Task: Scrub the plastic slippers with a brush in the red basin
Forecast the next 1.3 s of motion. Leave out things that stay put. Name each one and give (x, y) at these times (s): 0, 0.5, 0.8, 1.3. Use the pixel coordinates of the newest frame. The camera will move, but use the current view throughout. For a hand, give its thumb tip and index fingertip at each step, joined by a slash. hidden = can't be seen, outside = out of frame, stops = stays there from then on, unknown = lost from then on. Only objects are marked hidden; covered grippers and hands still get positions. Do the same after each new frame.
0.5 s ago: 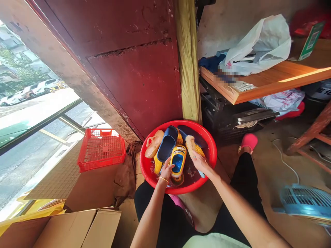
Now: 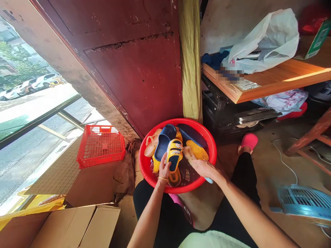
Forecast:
scrubbing brush: (191, 158) (172, 164) (179, 145) (171, 160)
right hand: (194, 165)/(189, 160) (184, 180)/(177, 170) (185, 165)/(181, 153) (182, 175)/(175, 164)

